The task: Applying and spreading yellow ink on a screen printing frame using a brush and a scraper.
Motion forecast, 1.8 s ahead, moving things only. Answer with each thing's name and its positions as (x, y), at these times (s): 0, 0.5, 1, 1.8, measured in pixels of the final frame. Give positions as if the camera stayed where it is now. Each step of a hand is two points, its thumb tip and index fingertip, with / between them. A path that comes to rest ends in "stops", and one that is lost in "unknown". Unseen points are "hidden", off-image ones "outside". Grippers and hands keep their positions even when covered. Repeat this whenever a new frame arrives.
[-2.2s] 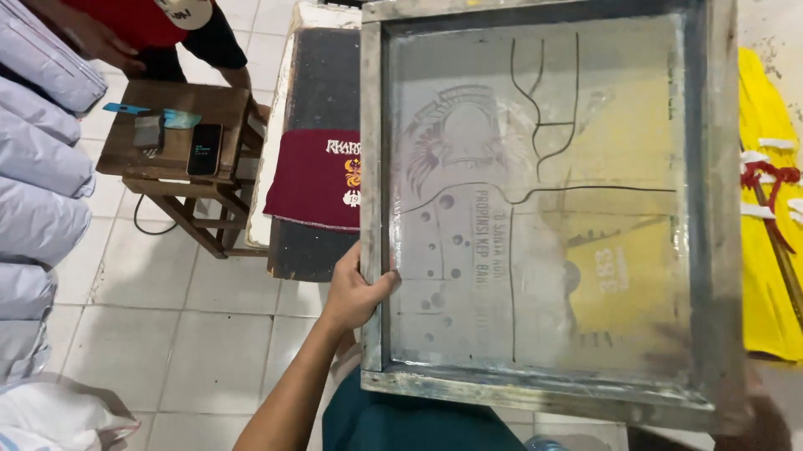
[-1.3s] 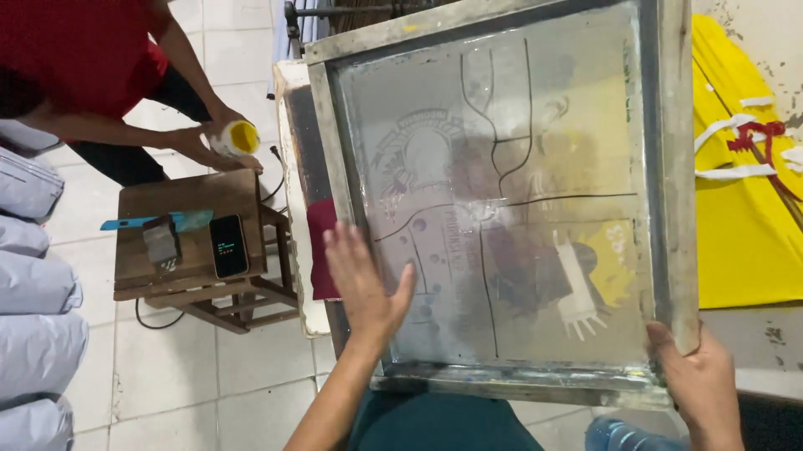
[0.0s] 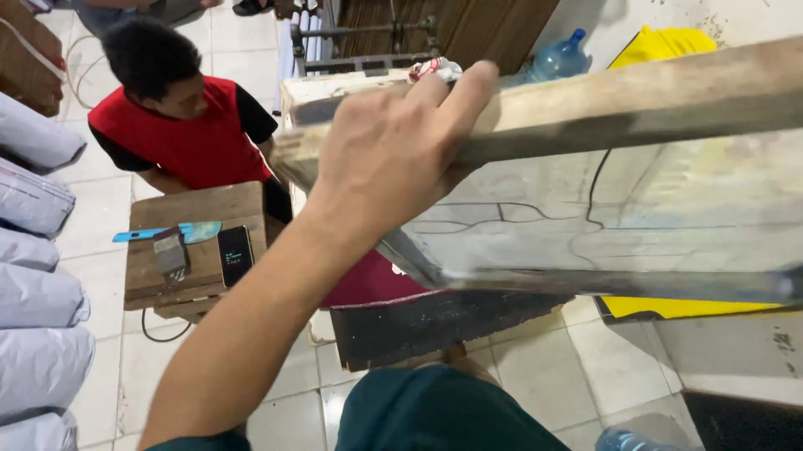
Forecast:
wooden screen printing frame: (596, 194) (585, 210) (570, 234) (413, 199)
left hand: (479, 134)/(488, 63) (427, 270)/(406, 236) (465, 283)/(441, 251) (347, 260)/(322, 237)

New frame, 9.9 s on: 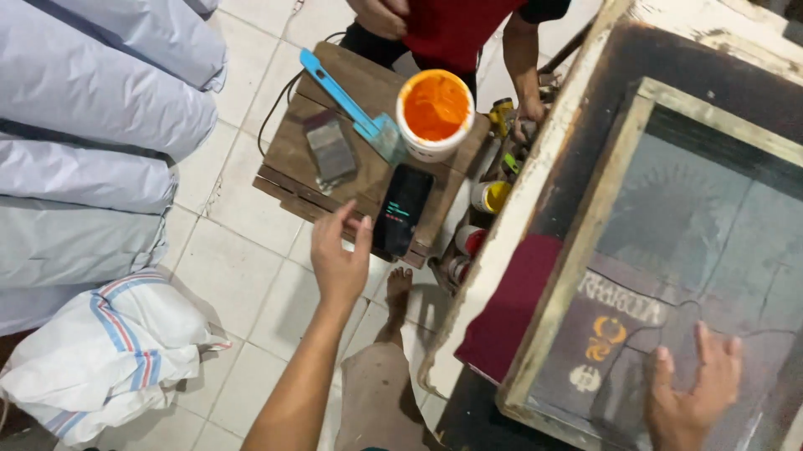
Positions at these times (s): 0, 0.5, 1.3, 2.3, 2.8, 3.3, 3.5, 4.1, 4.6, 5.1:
blue plastic spatula: (351, 109) (351, 109) (421, 215) (689, 378) outside outside outside outside outside outside
white tub of orange-yellow ink: (434, 115) (434, 115) (434, 115) (480, 177) (576, 385) outside outside outside outside outside
left hand: (367, 220)/(357, 204) (330, 75)/(271, 64) (380, 151)/(397, 163) (486, 192)/(438, 107) (586, 431)/(528, 327) outside outside outside outside outside
right hand: (665, 352)/(703, 332) (398, 262)/(387, 236) (419, 200)/(416, 211) (721, 417)/(710, 378) unknown

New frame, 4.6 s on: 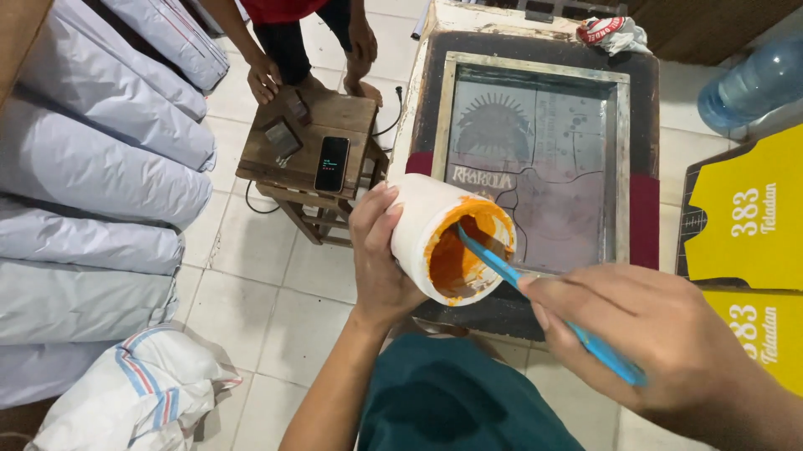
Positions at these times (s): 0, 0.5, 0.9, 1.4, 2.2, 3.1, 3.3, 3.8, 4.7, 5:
blue plastic spatula: (533, 291) (510, 294) (529, 277) (565, 284) (528, 318) (543, 227) (518, 201) (559, 182) (541, 213) (528, 215)
white tub of orange-yellow ink: (452, 238) (455, 239) (462, 237) (457, 241) (431, 253) (380, 187) (361, 169) (292, 112) (334, 118) (334, 118)
left hand: (457, 254)/(399, 212) (457, 251)/(402, 213) (468, 249)/(411, 211) (465, 254)/(404, 216) (427, 240)/(372, 238) (410, 210)/(333, 160) (382, 189)/(318, 141) (323, 127)/(277, 110) (335, 130)/(303, 122) (431, 176)/(415, 151)
right hand: (537, 322)/(529, 296) (539, 340)/(507, 307) (551, 324)/(526, 292) (573, 309)/(548, 283) (555, 344)/(519, 315) (600, 228)/(587, 223) (580, 203)/(563, 201) (608, 212)/(608, 207) (559, 233)/(562, 224) (547, 232)/(548, 224)

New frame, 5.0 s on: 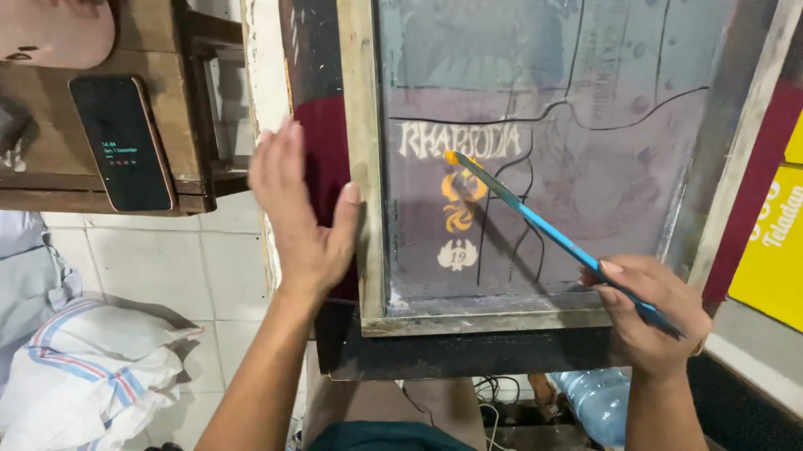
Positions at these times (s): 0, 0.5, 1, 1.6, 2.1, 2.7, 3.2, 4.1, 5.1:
blue plastic spatula: (558, 236) (541, 235) (550, 244) (547, 243) (535, 248) (547, 248) (545, 258) (505, 255) (537, 250)
left hand: (346, 183)/(288, 129) (374, 179)/(346, 124) (375, 177)/(348, 124) stops
right hand: (600, 290)/(603, 267) (579, 283)/(581, 265) (584, 294)/(586, 274) (578, 297)/(583, 282) (569, 302)/(568, 293) (576, 307)/(576, 296) (566, 310)/(554, 315) (524, 304)/(513, 292) (563, 322)/(566, 325)

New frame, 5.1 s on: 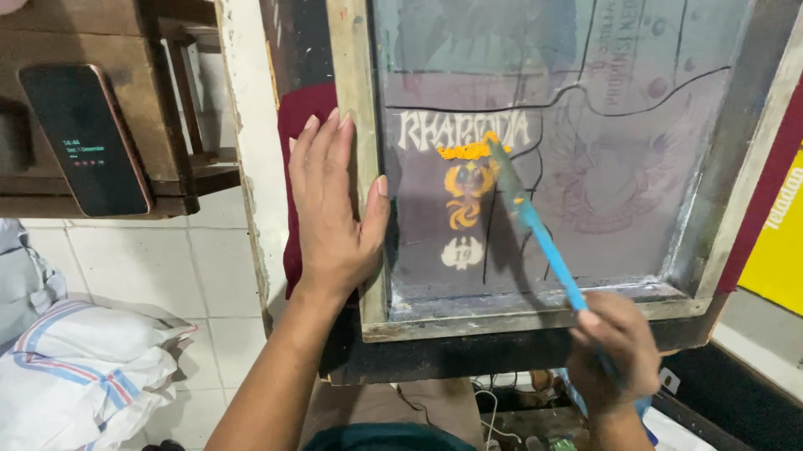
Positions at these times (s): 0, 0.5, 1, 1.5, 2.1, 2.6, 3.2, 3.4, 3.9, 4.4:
wooden screen printing frame: (555, 88) (555, 88) (555, 88) (555, 88) (555, 88) (563, 111) (550, 117) (545, 119) stops
blue plastic spatula: (550, 251) (572, 222) hidden outside hidden hidden hidden hidden hidden hidden
small grey squeegee: hidden outside outside outside (503, 369) (747, 312) (702, 305) (701, 304) (696, 300) (727, 284)
left hand: (377, 178)/(349, 122) (316, 229)/(278, 174) outside outside (454, 426)/(445, 345) (404, 200)/(337, 141) (386, 199)/(337, 134) stops
right hand: (580, 327)/(583, 330) (675, 321)/(645, 263) unknown

